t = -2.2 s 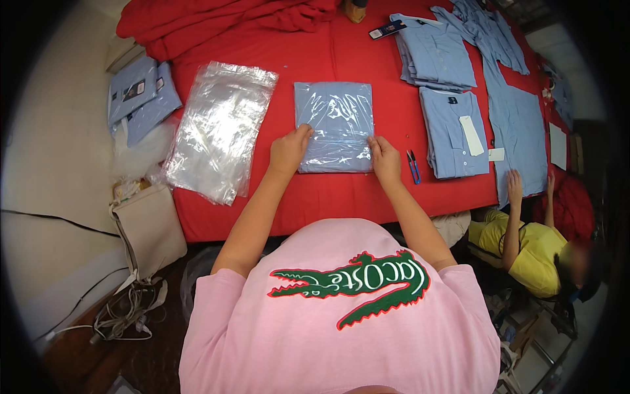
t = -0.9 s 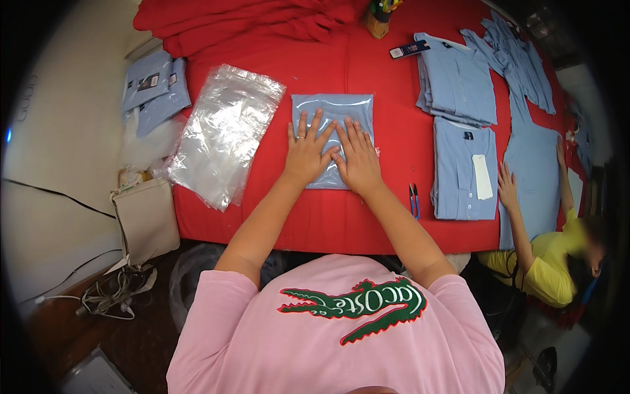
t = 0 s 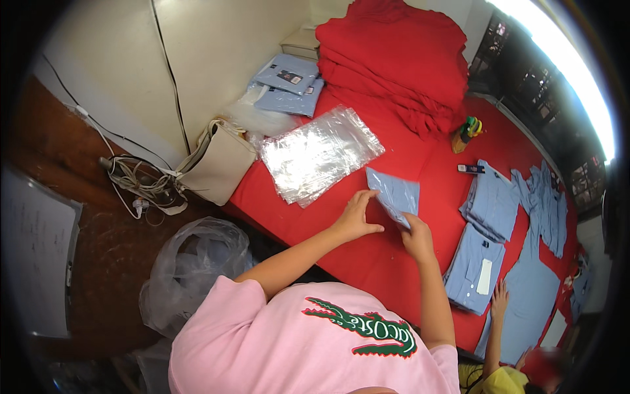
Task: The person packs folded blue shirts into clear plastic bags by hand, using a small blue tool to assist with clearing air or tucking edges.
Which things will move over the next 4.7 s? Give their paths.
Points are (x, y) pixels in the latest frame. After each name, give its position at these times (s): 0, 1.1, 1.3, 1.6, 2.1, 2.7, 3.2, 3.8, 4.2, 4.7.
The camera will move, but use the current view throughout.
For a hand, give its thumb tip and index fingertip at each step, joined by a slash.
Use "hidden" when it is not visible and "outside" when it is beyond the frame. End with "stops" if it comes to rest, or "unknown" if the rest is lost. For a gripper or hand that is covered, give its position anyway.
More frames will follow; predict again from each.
folded blue shirt in clear bag: (395, 195) (289, 73) stops
clear plastic bag: hidden (320, 155) (316, 155) (306, 142) (395, 158) (398, 164) (420, 194) (404, 211) (388, 214) (397, 233)
left hand: (381, 225)/(377, 193) (290, 195)/(287, 168) (286, 183)/(288, 174) (300, 154)/(300, 146) (336, 155)/(342, 138) (358, 143)/(357, 123) (358, 142)/(354, 120) (363, 166)/(359, 142) (351, 167)/(348, 145) (353, 167)/(347, 146)
right hand: (403, 229)/(401, 212) (314, 198)/(316, 187) (295, 202)/(297, 174) (297, 159)/(300, 141) (433, 202)/(425, 204) (435, 155)/(431, 162) (466, 218)/(460, 220) (445, 245)/(450, 258) (391, 254)/(402, 254) (422, 275)/(422, 276)

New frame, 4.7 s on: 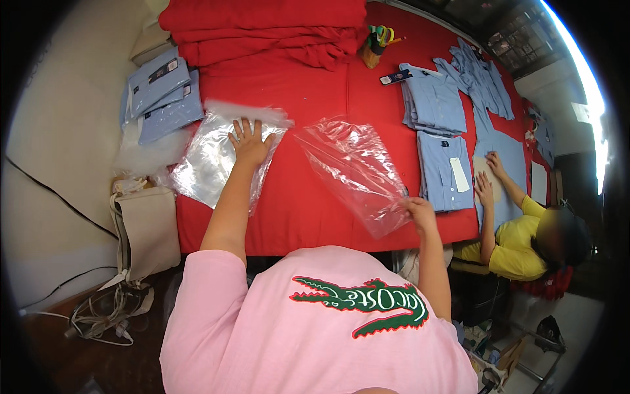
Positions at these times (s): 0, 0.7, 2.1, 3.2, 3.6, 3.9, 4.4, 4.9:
clear plastic bag: (354, 175) (370, 203) (465, 278) (384, 287) (346, 287) (349, 291) (338, 285) (325, 276)
folded blue shirt with hang tag: (447, 172) (447, 172) (443, 168) (332, 228) (334, 234) stops
left hand: (274, 136)/(256, 118) (366, 208)/(356, 172) (434, 181)/(426, 168) (313, 260)/(305, 243) (334, 301)/(346, 278) (348, 296)/(363, 274) (318, 288)/(315, 284) (291, 265)/(291, 263)
right hand: (401, 202)/(400, 203) (349, 254)/(351, 246) (471, 286)/(470, 281) (363, 289)/(359, 291) (358, 283)/(351, 283) (364, 286)/(349, 285) (365, 277)/(365, 274) (352, 256)/(357, 253)

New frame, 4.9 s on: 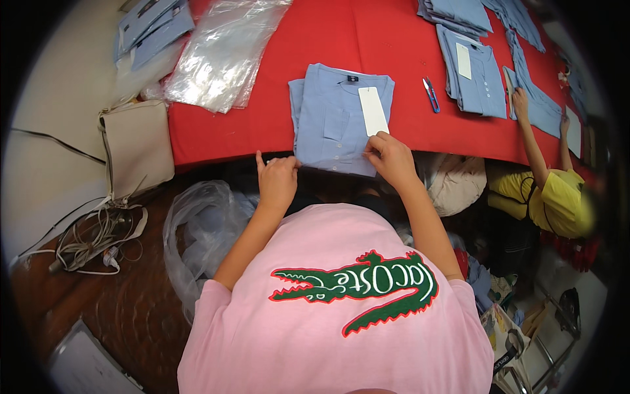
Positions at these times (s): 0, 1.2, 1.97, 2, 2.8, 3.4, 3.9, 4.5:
clear plastic bag: (335, 179) (339, 170) (340, 170) (340, 170) (345, 162) stops
blue thread snips: (431, 96) (431, 96) (431, 96) (431, 96) (370, 100) (361, 106) (356, 102) (351, 101)
left hand: (295, 167)/(294, 165) (315, 128)/(309, 123) (312, 132)/(310, 128) (312, 132)/(310, 127) (344, 115)/(344, 110) (348, 123)/(338, 115) (341, 120)/(335, 116) (341, 119)/(335, 117)
right hand: (368, 154)/(374, 151) (375, 119)/(383, 105) (390, 149)/(391, 143) (392, 146)/(394, 140) (373, 98)/(361, 93) (354, 114)/(357, 108) (355, 114)/(356, 102) (354, 113)/(350, 103)

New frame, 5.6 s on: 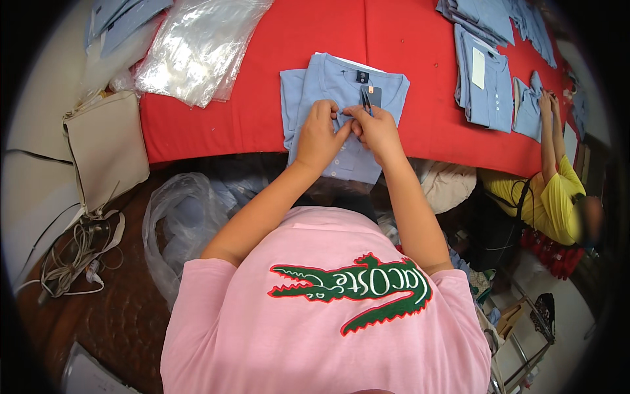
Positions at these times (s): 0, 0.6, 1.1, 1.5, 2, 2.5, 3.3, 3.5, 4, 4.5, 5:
clear plastic bag: (337, 167) (334, 169) (334, 169) (334, 169) (334, 169) (332, 167) (336, 172) (331, 176) (334, 160) (332, 151) (333, 147)
folded blue shirt with hang tag: (345, 118) (348, 119) (348, 118) (348, 119) (345, 120) (345, 120) (345, 120) (345, 120) (347, 118) (333, 118) (335, 119)
blue thread snips: (367, 103) (348, 113) (343, 119) (343, 119) (436, 104) (441, 114) stops
left hand: (347, 121)/(336, 111) (330, 112)/(330, 105) (327, 113)/(323, 104) (329, 114)/(322, 108) (339, 134)/(338, 115) (314, 148)/(311, 136) (314, 156)/(309, 147) (313, 155)/(310, 145) (298, 118)/(292, 114) (293, 121)/(288, 124) (294, 112)/(289, 106)
right hand: (353, 108)/(347, 114) (344, 119)/(349, 116) (338, 125)/(346, 125) (344, 123)/(346, 129) (426, 107)/(431, 106) (372, 130)/(385, 126) (354, 142)/(361, 139) (364, 163)/(367, 151) (387, 137)/(388, 132) (377, 119)/(378, 116) (383, 112)/(382, 107)

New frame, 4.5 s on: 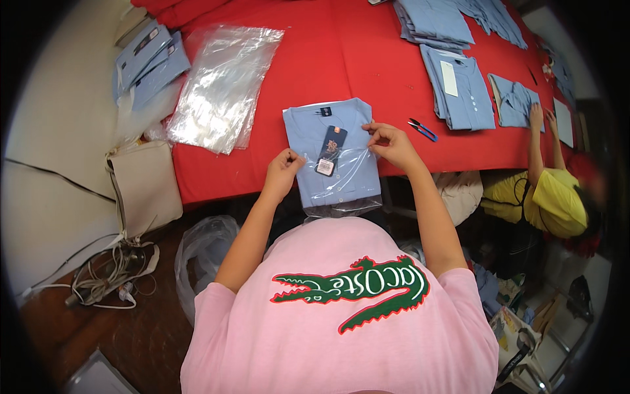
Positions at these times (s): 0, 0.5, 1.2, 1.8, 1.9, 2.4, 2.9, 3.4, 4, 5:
clear plastic bag: (339, 182) (339, 179) (340, 164) (335, 59) (333, 97) (333, 103) (336, 103) stops
folded blue shirt with hang tag: (333, 153) (334, 152) (339, 159) (340, 64) (336, 102) (338, 111) (339, 109) (339, 107) (340, 107) (346, 107)
left hand: (302, 161)/(299, 164) (302, 153)/(297, 148) (297, 112)/(291, 113) (309, 127)/(302, 122) (309, 165)/(304, 155) (352, 160)/(364, 136) (354, 148)/(355, 133) (359, 132)/(353, 129) (364, 137)/(360, 130) (345, 142)/(348, 128)
right hand: (371, 148)/(371, 144) (375, 140)/(373, 136) (373, 105)/(373, 101) (404, 120)/(399, 113) (390, 151)/(384, 143) (372, 177)/(365, 163) (385, 149)/(387, 147) (374, 144)/(377, 136) (381, 140)/(383, 129) (361, 174)/(370, 152)

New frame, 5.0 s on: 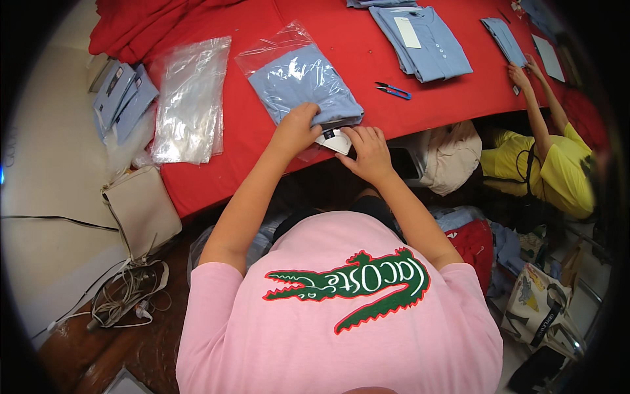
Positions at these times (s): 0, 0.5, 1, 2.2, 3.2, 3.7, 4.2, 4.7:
clear plastic bag: (299, 87) (296, 82) (300, 81) (292, 75) (300, 84) (303, 75) (304, 73) (295, 80)
folded blue shirt with hang tag: (305, 91) (303, 88) (304, 89) (297, 80) (305, 85) (307, 81) (307, 78) (299, 87)
left hand: (317, 126)/(317, 111) (312, 115)/(312, 105) (322, 125)/(327, 103) (307, 112)/(312, 106) (312, 126)/(324, 112) (311, 113)/(322, 99) (310, 109)/(319, 94) (308, 135)/(313, 129)
right hand: (341, 154)/(344, 130) (338, 135)/(341, 128) (345, 125)/(344, 116) (342, 111)/(343, 106) (349, 119)/(354, 124) (347, 102)/(344, 103) (334, 95)/(328, 105) (351, 155)/(346, 140)

